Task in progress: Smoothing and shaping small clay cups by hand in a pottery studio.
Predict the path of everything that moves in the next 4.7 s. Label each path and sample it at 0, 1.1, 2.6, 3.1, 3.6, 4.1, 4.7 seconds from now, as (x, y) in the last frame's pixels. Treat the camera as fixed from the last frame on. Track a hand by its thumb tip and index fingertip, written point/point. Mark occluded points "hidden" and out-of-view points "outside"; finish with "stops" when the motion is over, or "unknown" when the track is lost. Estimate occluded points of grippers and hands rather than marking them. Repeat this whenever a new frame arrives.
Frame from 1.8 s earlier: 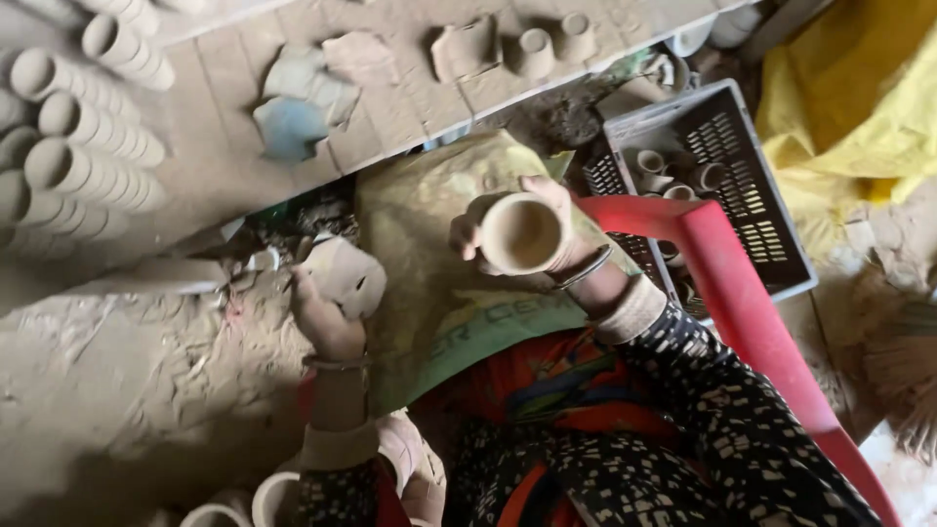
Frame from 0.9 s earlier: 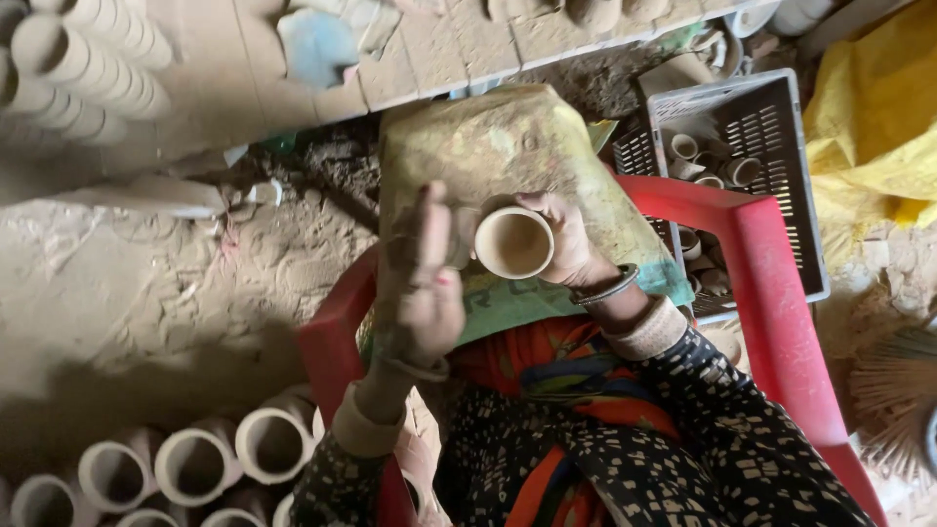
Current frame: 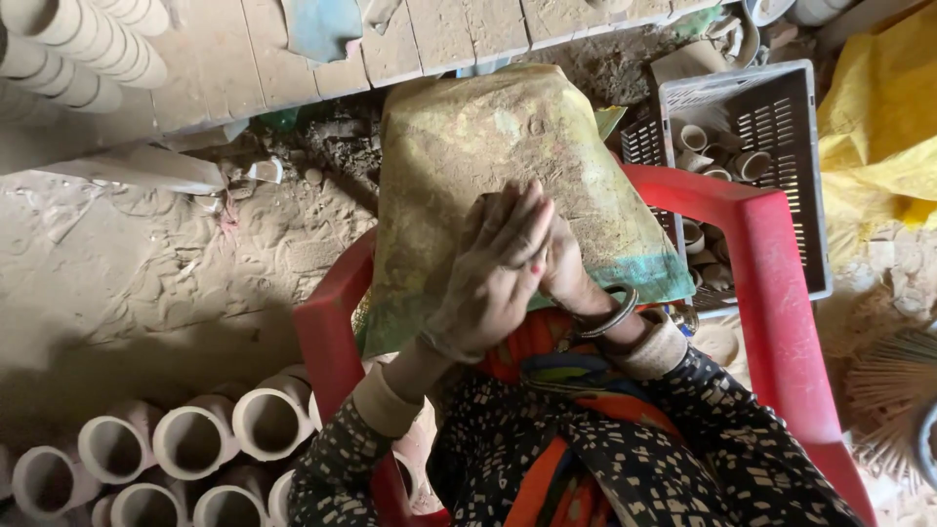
small ribbed clay cup: hidden (522, 270) (518, 255) (524, 259) (509, 244) (508, 241) (497, 269)
worn beige sandpaper piece: (483, 217) (477, 235) (445, 226) (510, 275) (476, 253) (444, 255) (426, 250)
left hand: (541, 261)/(543, 208) (511, 260)/(510, 230) (433, 240)/(429, 187) (521, 277)/(512, 223) (467, 258)/(464, 189) (415, 228)/(437, 178) (456, 250)/(445, 188)
right hand: (513, 249)/(507, 222) (500, 256)/(514, 221) (500, 267)/(497, 238) (515, 256)/(513, 221) (510, 245)/(499, 209) (483, 280)/(511, 191) (484, 293)/(482, 274)

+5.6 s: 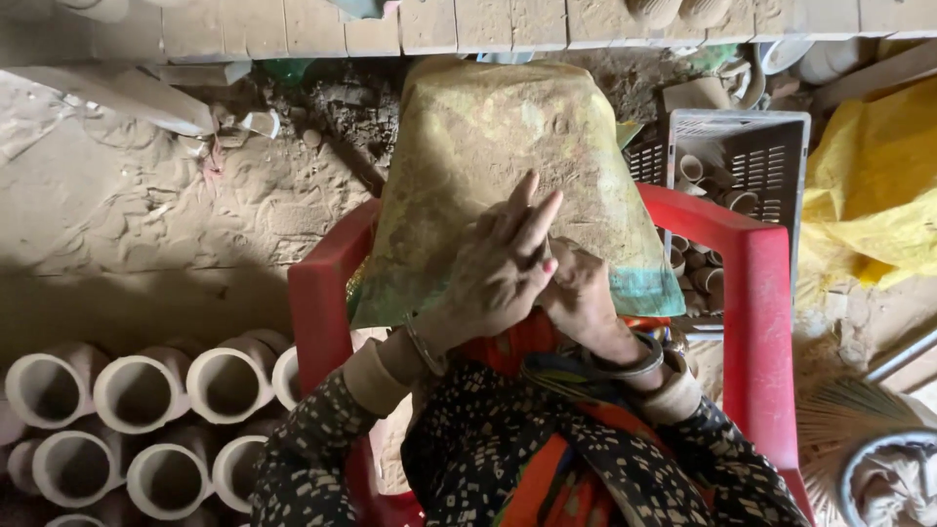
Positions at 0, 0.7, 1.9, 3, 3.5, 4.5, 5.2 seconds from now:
small ribbed clay cup: hidden hidden (513, 259) (522, 248) (514, 260) (554, 261) (549, 260)
worn beige sandpaper piece: hidden hidden (461, 231) (473, 260) (471, 249) (537, 248) (535, 250)
left hand: (551, 261)/(546, 197) (559, 268)/(554, 201) (437, 187)/(470, 137) (465, 211)/(505, 164) (462, 211)/(494, 161) (542, 268)/(547, 236) (537, 262)/(539, 235)
right hand: (536, 279)/(533, 262) (528, 297)/(524, 289) (525, 294)/(526, 277) (522, 288)/(524, 266) (518, 297)/(517, 276) (541, 268)/(542, 243) (535, 264)/(541, 234)

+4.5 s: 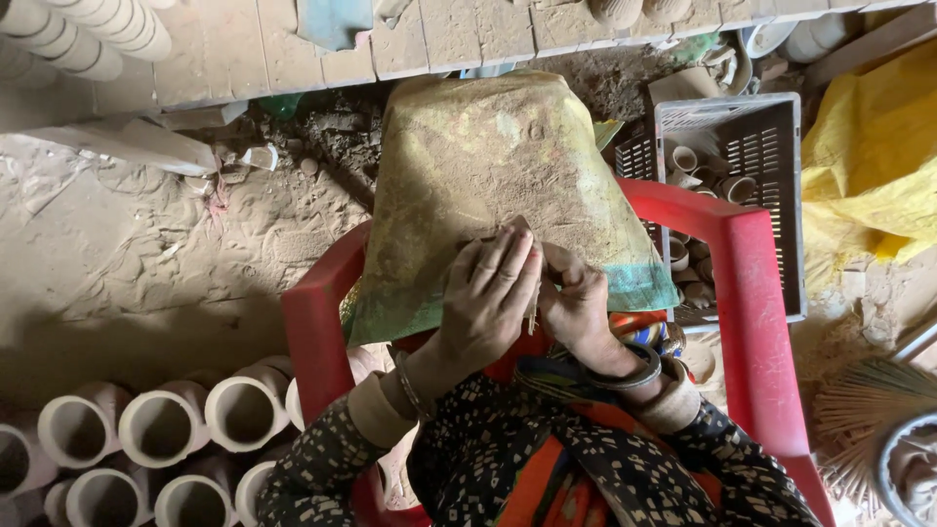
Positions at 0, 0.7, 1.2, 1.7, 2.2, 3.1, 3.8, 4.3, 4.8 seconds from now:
small ribbed clay cup: (543, 266) (538, 266) (506, 272) (509, 252) (533, 272) (504, 272) (540, 277) (510, 268) (509, 271)
worn beige sandpaper piece: (523, 256) (522, 257) (477, 239) (461, 241) (471, 248) (480, 255) (483, 251) stops
left hand: (530, 275)/(531, 243) (526, 270)/(524, 243) (488, 233)/(494, 215) (458, 232)/(477, 203) (518, 265)/(521, 225) (480, 237)/(516, 237) (531, 272)/(531, 223) (494, 242)/(504, 199) (532, 277)/(537, 233)
right hand: (532, 274)/(529, 250) (525, 271)/(528, 242) (517, 284)/(515, 265) (524, 287)/(516, 265) (525, 288)/(520, 267) (525, 303)/(505, 286) (526, 289)/(522, 275) (515, 293)/(509, 270) (525, 290)/(516, 269)

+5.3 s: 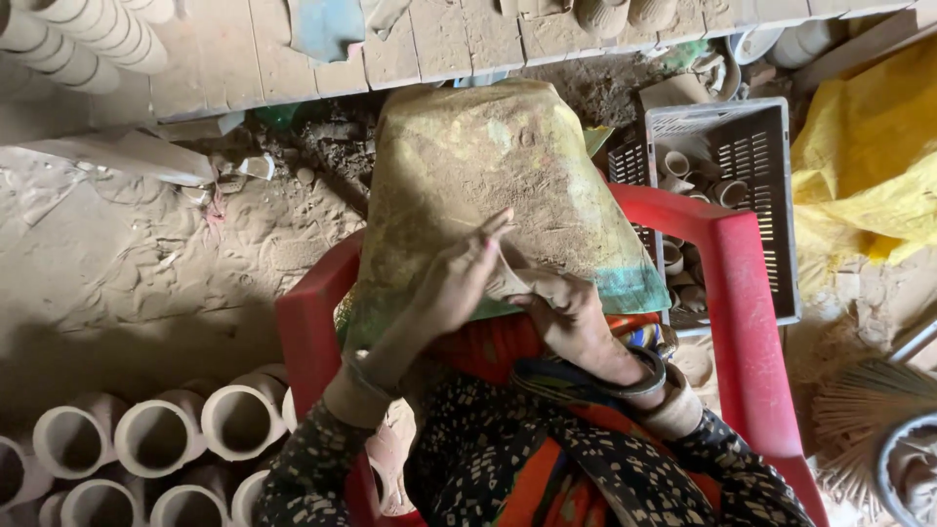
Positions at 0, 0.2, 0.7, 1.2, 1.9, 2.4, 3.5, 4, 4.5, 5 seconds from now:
small ribbed clay cup: (507, 275) (504, 260) (501, 285) (540, 241) (625, 262) (559, 229) (267, 92) (212, 46) outside outside
worn beige sandpaper piece: (480, 246) (473, 261) (469, 255) (474, 266) (466, 251) (457, 251) (446, 307) (441, 290) (437, 273) (432, 257)
left hand: (489, 247)/(505, 210) (471, 235)/(504, 213) (485, 248)/(512, 239) (445, 228)/(477, 226) (430, 219)/(456, 213) (414, 214)/(460, 212) (413, 286)/(449, 274) unknown
right hand: (519, 294)/(510, 276) (513, 299)/(513, 277) (510, 309)/(501, 299) (569, 240)/(533, 222) (639, 202)/(580, 237) (585, 180)/(535, 197) (290, 90)/(290, 87) (232, 57)/(241, 50) (331, 84)/(323, 66) (504, 53)/(503, 41)

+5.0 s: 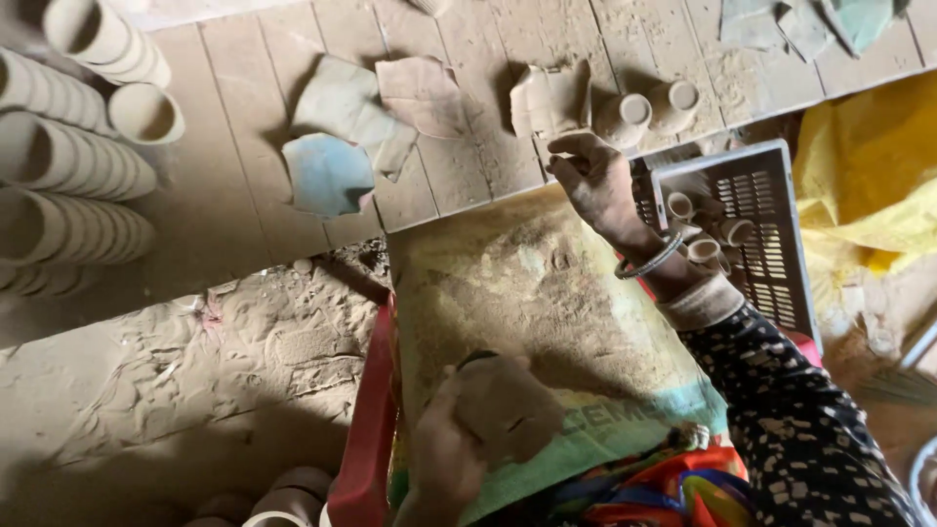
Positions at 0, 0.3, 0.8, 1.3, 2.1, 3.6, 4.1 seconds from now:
worn beige sandpaper piece: (505, 407) (493, 380) hidden hidden (494, 392) (490, 385) (487, 380)
small ribbed clay cup: hidden hidden outside (532, 80) (588, 254) (593, 283) (602, 311)
left hand: (444, 375)/(487, 362) (443, 352)/(478, 336) unknown
right hand: (554, 163)/(550, 148) (550, 139)/(550, 120) outside (541, 100)/(531, 89) (626, 224)/(564, 236) (614, 255)/(546, 267) (583, 256)/(569, 310)

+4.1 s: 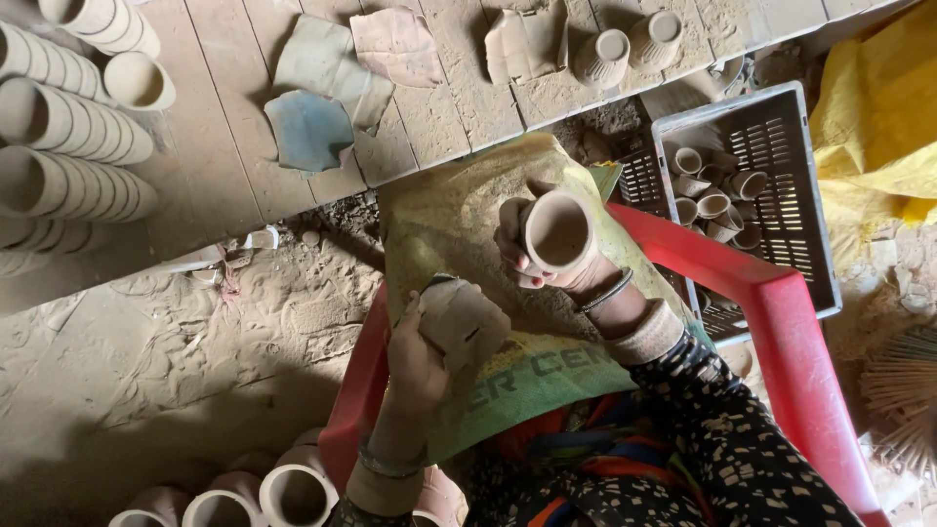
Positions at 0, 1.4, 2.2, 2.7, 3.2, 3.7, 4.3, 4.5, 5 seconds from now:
worn beige sandpaper piece: (463, 319) (454, 320) (456, 312) (456, 314) (458, 314) (462, 333) (500, 335) (487, 320) (453, 318)
small ribbed clay cup: (558, 231) (557, 287) (614, 323) (611, 290) (590, 302) (617, 289) (681, 254) (730, 177) (795, 149)
left hand: (411, 295)/(445, 283) (402, 298)/(433, 281) (405, 293)/(429, 275) (407, 292)/(432, 276) (408, 289)/(435, 274) (420, 312)/(458, 290) (500, 345)/(497, 313) (470, 308)/(470, 281) (440, 299)/(447, 280)
right hand: (538, 178)/(521, 231) (611, 268)/(553, 231) (677, 324)/(611, 277) (653, 267)/(576, 257) (633, 253)/(557, 261) (658, 248)/(599, 247) (702, 200)/(652, 210) (736, 171)/(697, 161) (782, 176)/(775, 134)

